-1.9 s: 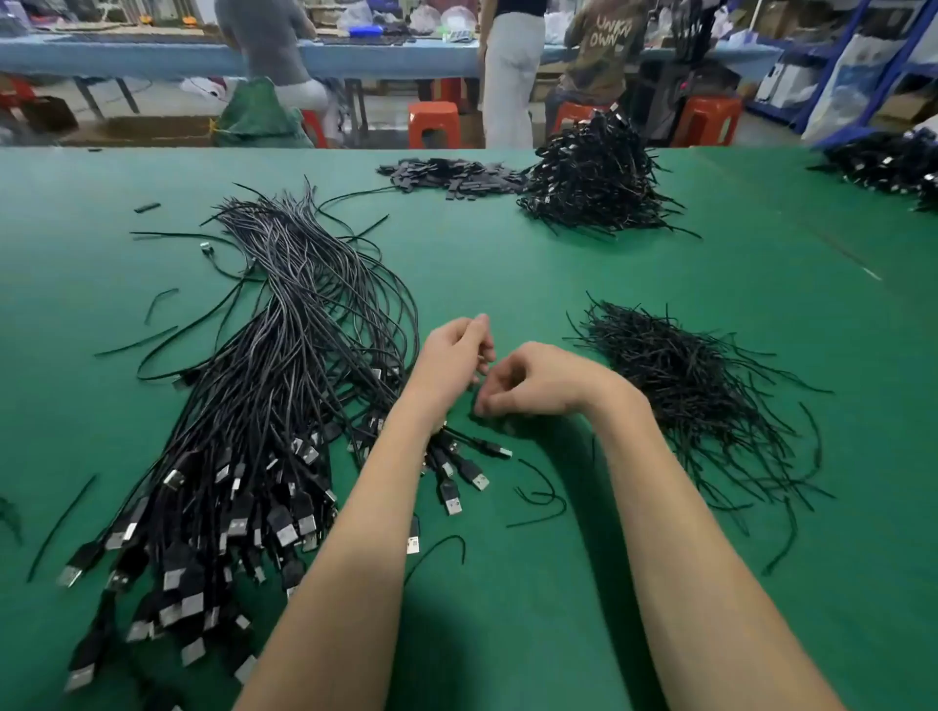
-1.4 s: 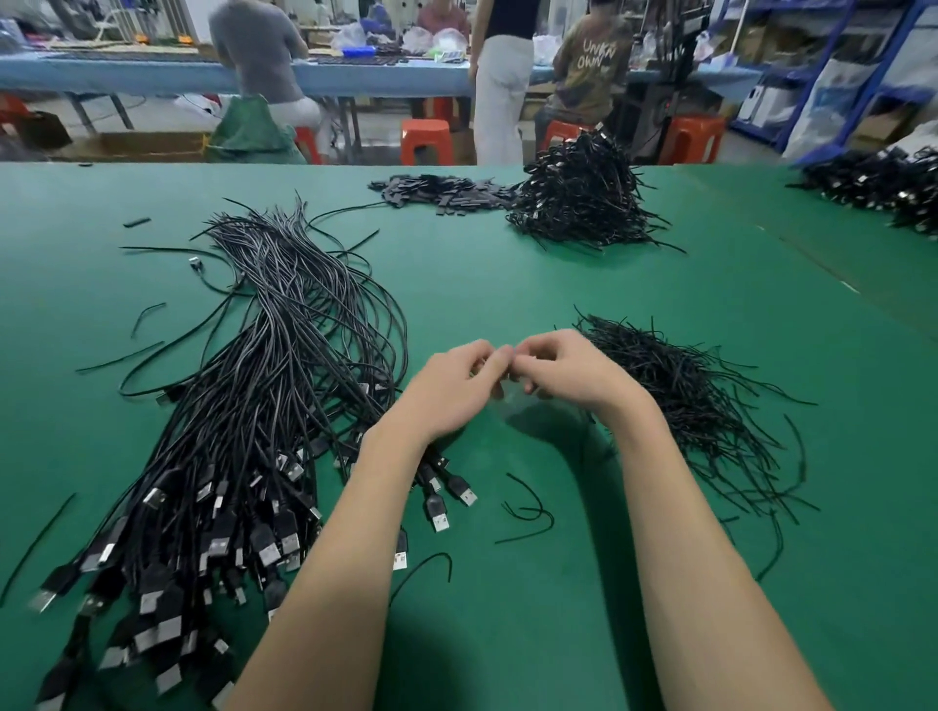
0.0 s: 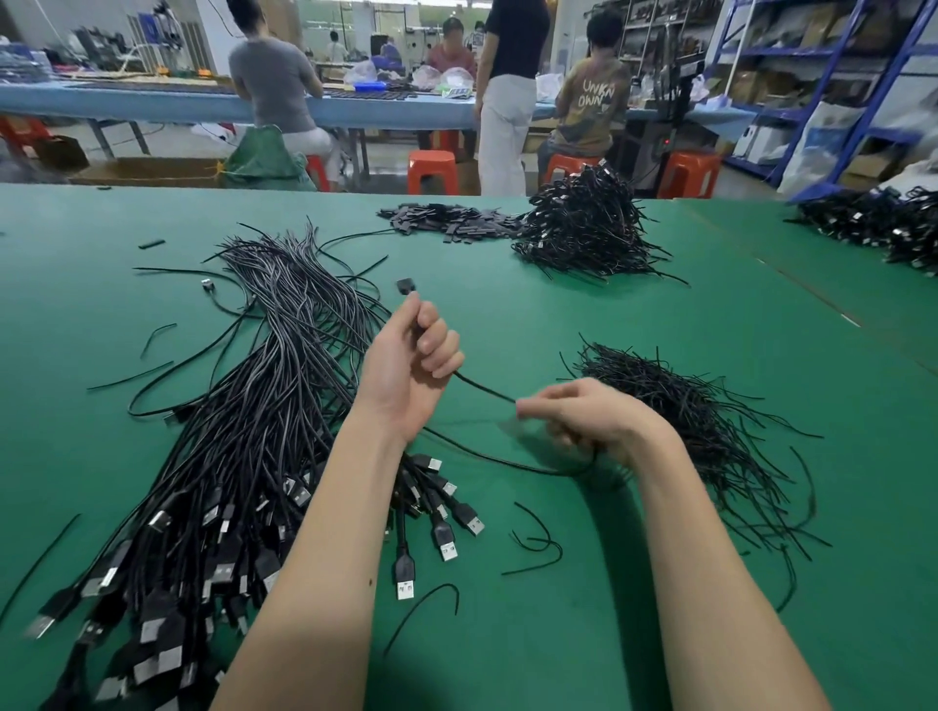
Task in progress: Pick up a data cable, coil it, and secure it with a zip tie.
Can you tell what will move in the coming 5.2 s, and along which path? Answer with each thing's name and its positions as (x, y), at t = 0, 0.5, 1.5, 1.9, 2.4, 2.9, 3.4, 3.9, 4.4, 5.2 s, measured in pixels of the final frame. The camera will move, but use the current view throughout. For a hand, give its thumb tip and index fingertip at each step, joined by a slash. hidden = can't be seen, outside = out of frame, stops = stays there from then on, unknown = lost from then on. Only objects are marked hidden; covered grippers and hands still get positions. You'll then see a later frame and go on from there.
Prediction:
black USB data cable: (506, 399) (511, 352) (449, 333) (500, 370) (488, 341) (516, 347) (518, 328) (530, 351) (520, 356) (517, 362)
black twist tie: hidden hidden hidden hidden hidden hidden hidden hidden (582, 434) (526, 322)
left hand: (422, 296)/(426, 328) (479, 309)/(519, 337) (427, 276)/(483, 276) (501, 339)/(534, 379) (459, 307)/(471, 334) (505, 339)/(514, 356) (503, 365)/(513, 348) (511, 353)/(515, 360) (497, 357)/(502, 363) (504, 349)/(504, 359)
right hand: (515, 410)/(519, 422) (508, 339)/(505, 332) (486, 444)/(483, 424) (556, 332)/(558, 315) (513, 394)/(501, 398) (528, 341)/(521, 332) (512, 340)/(511, 323) (549, 344)/(558, 367) (580, 441)/(591, 436) (529, 343)/(524, 354)

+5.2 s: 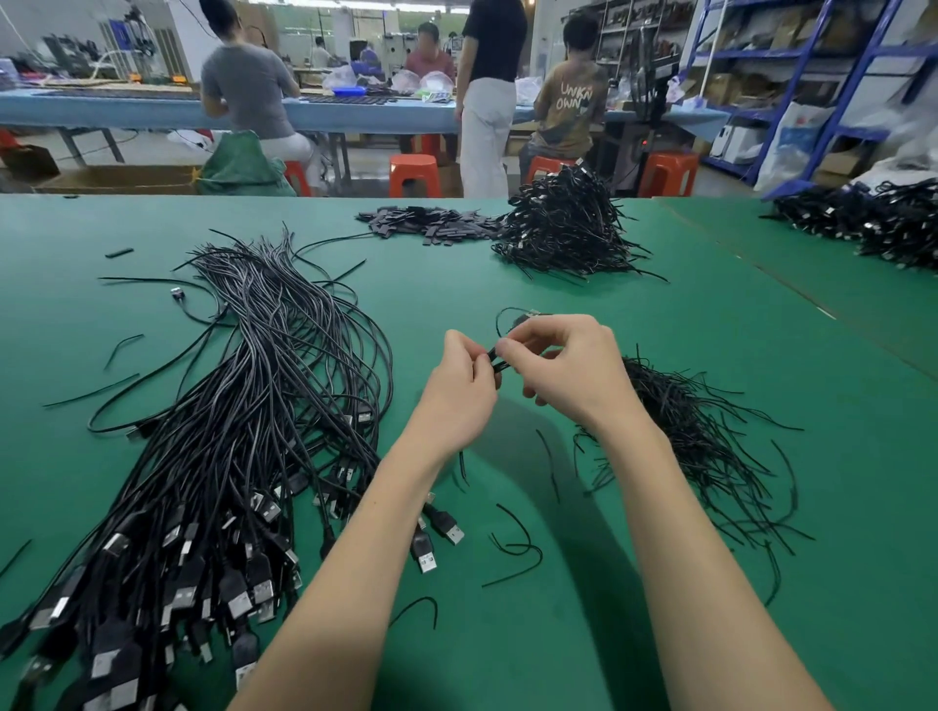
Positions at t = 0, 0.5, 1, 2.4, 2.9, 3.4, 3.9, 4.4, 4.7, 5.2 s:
black USB data cable: (495, 364) (494, 376) (498, 351) (538, 383) (482, 366) (486, 371) (483, 379) (479, 343) stops
black twist tie: (503, 323) (494, 344) (498, 365) (519, 367) (499, 347) (513, 352) (496, 365) (495, 337) stops
left hand: (482, 350)/(482, 361) (486, 355)/(484, 367) (480, 350)/(478, 359) (520, 388)/(508, 389) (505, 361)/(497, 356) (503, 369)/(506, 357) (487, 353)/(497, 365) (486, 335)/(473, 334) (489, 338)/(473, 340) (491, 341)/(473, 342)
right hand: (506, 343)/(501, 355) (500, 358)/(505, 374) (507, 380)/(512, 394) (538, 365)/(535, 377) (511, 353)/(503, 358) (510, 357)/(517, 364) (501, 361)/(512, 366) (498, 347)/(516, 330) (497, 352)/(503, 325) (498, 340)/(496, 352)

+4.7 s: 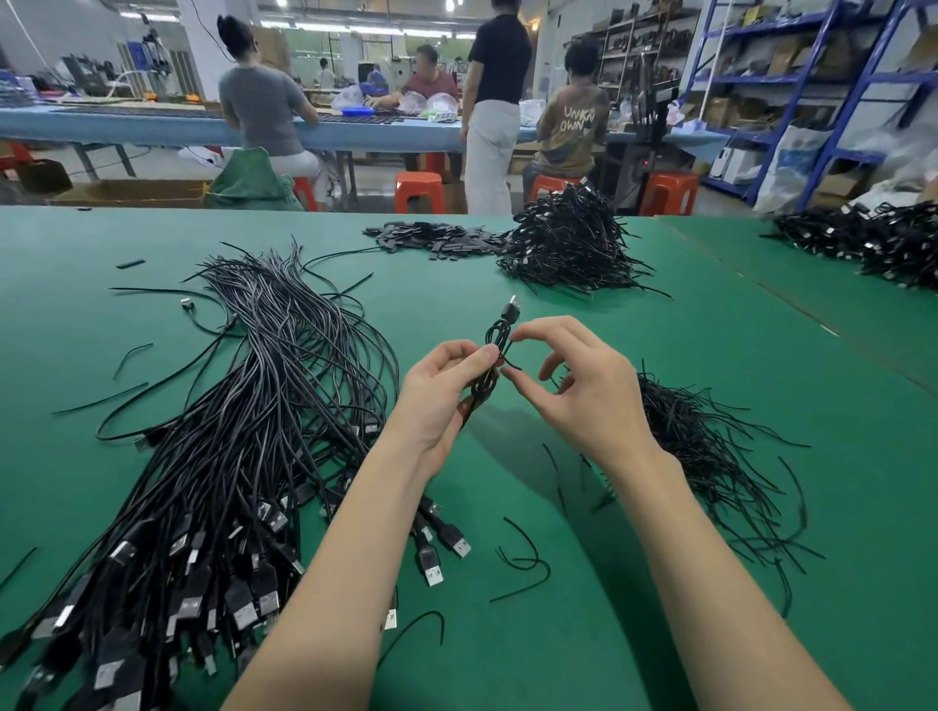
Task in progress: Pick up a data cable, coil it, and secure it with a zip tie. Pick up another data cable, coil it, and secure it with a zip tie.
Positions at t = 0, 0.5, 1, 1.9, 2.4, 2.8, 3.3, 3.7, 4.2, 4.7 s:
black USB data cable: (491, 359) (493, 355) (482, 367) (478, 362) (474, 364) (477, 362) (489, 347) (478, 318) (468, 324) (468, 324)
black twist tie: (506, 361) (502, 355) (497, 368) (491, 368) (490, 369) (489, 367) (499, 347) (487, 335) (474, 322) (474, 322)
left hand: (496, 351)/(481, 352) (498, 354)/(481, 354) (489, 356)/(476, 360) (481, 355)/(470, 359) (479, 357)/(468, 361) (479, 357)/(469, 359) (493, 366)/(480, 351) (496, 330)/(489, 327) (476, 395)/(473, 404) (441, 368)/(456, 392)
right hand: (505, 365)/(511, 338) (506, 353)/(503, 365) (498, 384)/(500, 361) (495, 381)/(496, 368) (493, 376)/(500, 360) (497, 371)/(495, 376) (531, 370)/(521, 389) (518, 396)/(521, 423) (505, 407)/(511, 424) (428, 472)/(431, 468)

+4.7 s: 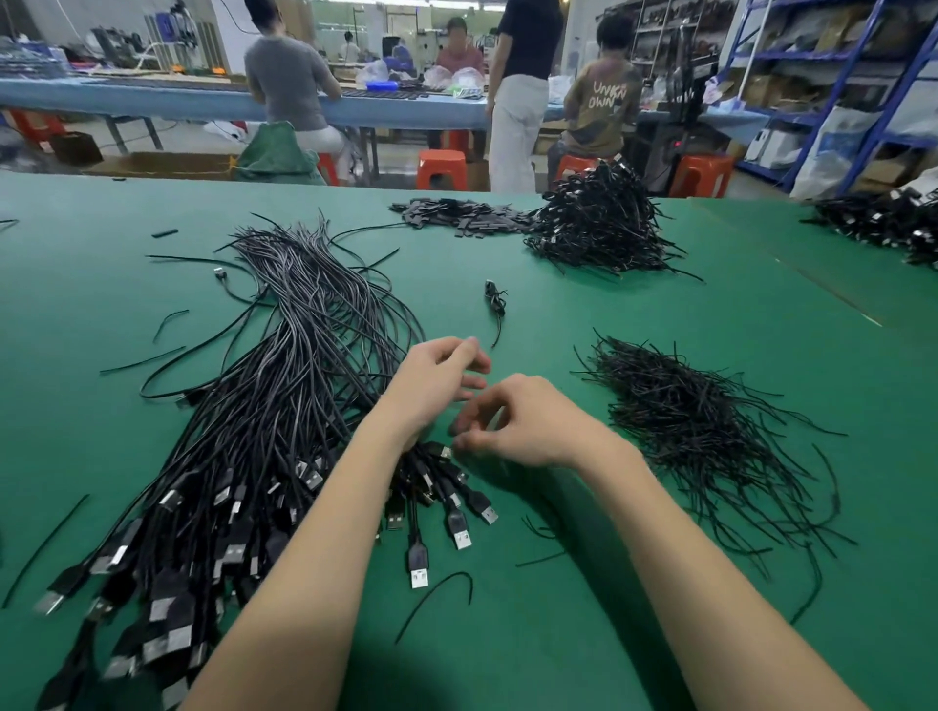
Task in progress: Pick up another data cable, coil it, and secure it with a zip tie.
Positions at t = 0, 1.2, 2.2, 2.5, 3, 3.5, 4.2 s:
black USB data cable: (437, 449) (537, 377) (569, 378) (545, 371) (527, 365) (547, 387) (488, 332)
left hand: (471, 341)/(486, 365) (525, 273)/(530, 317) (500, 283)/(516, 313) (537, 320)/(580, 358) (499, 298)/(555, 312) (558, 348)/(582, 401) (470, 280)/(527, 293)
right hand: (456, 442)/(459, 438) (513, 399)/(517, 419) (591, 375)/(592, 379) (570, 289)/(572, 291) (538, 401)/(563, 416) (590, 317)/(591, 312) (515, 398)/(537, 424)

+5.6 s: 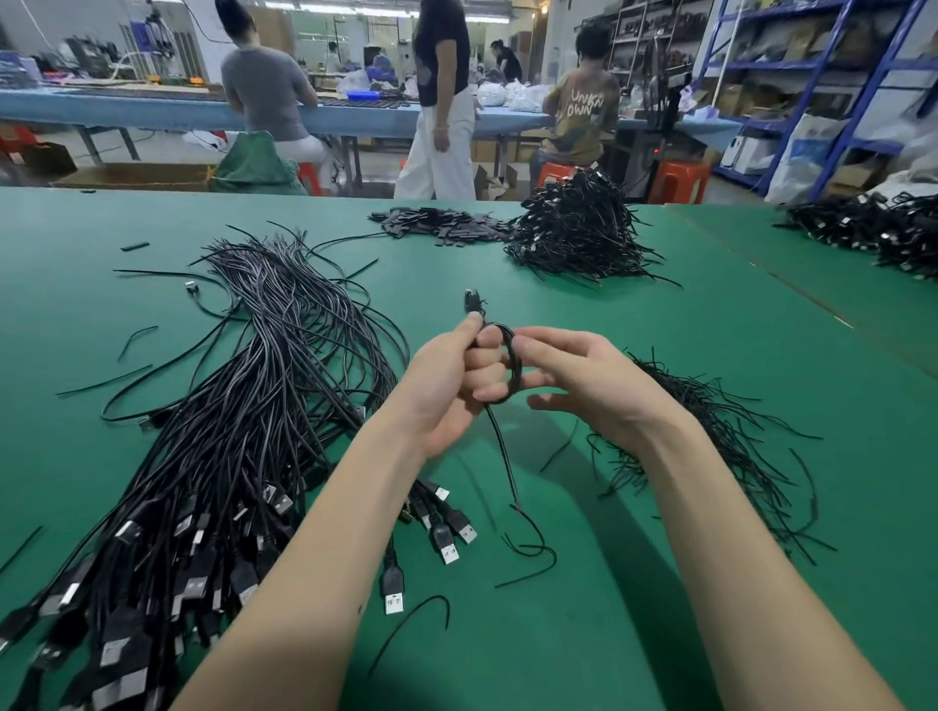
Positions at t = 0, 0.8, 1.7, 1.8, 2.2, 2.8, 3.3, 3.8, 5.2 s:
black USB data cable: (501, 367) (508, 359) (504, 354) (504, 357) (511, 346) (515, 355) (501, 356) (491, 356) (529, 371)
black twist tie: (560, 447) (560, 447) (560, 447) (560, 447) (560, 447) (560, 447) (560, 447) (552, 424) (543, 371)
left hand: (472, 311)/(481, 340) (487, 321)/(504, 338) (489, 324)/(496, 353) (491, 335)/(493, 361) (485, 374)/(499, 353) (504, 362)/(516, 360) (487, 352)/(491, 353) (477, 357)/(484, 353) (522, 358)/(514, 368)
right hand: (512, 344)/(500, 341) (504, 401)/(495, 381) (511, 348)/(507, 338) (508, 354)/(505, 359) (526, 344)/(504, 354) (503, 332)/(495, 332) (551, 359)/(550, 362) (557, 418)/(558, 424) (541, 381)/(545, 366)

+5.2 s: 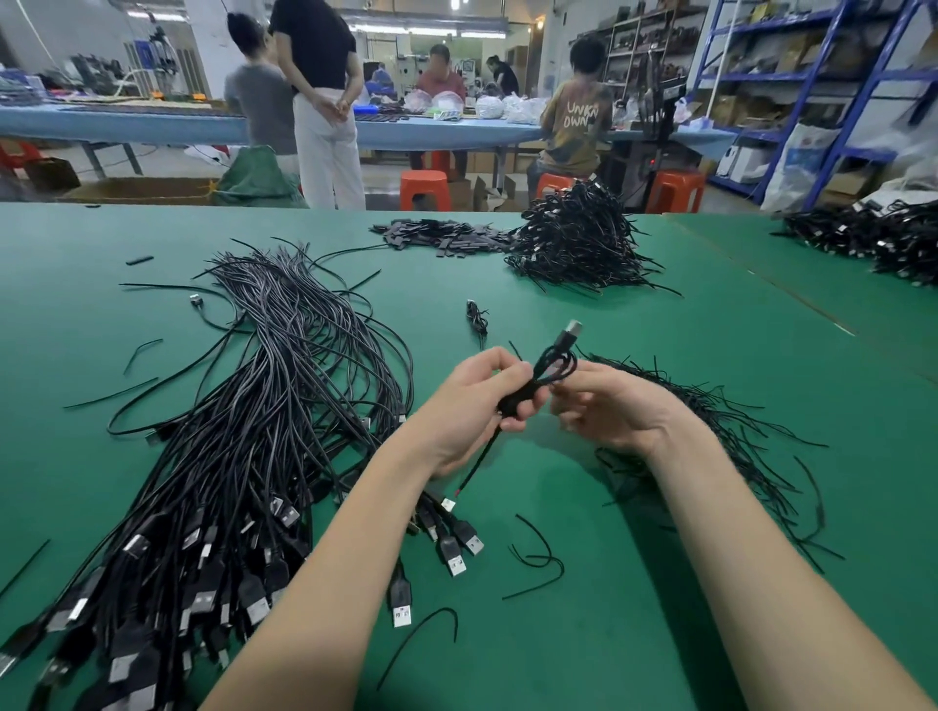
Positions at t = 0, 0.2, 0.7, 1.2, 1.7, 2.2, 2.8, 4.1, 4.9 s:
black USB data cable: (533, 381) (570, 395) (508, 376) (498, 375) (491, 371) (486, 360) (472, 356) stops
black twist tie: (548, 381) (548, 373) (496, 353) (507, 352) (505, 349) (496, 356) (488, 352) (489, 353) (485, 361)
left hand: (526, 368)/(518, 378) (550, 391)/(542, 401) (509, 367)/(503, 365) (501, 369)/(509, 359) (496, 365)/(498, 356) (488, 355)/(483, 343) (474, 351)/(476, 333) (470, 350)/(468, 334) (468, 354)/(462, 339)
right hand: (545, 390)/(548, 376) (558, 386)/(576, 358) (508, 355)/(524, 346) (510, 351)/(510, 352) (508, 351)/(507, 362) (495, 360)/(495, 365) (487, 371)/(500, 322) (494, 354)/(496, 349) (488, 371)/(493, 367)

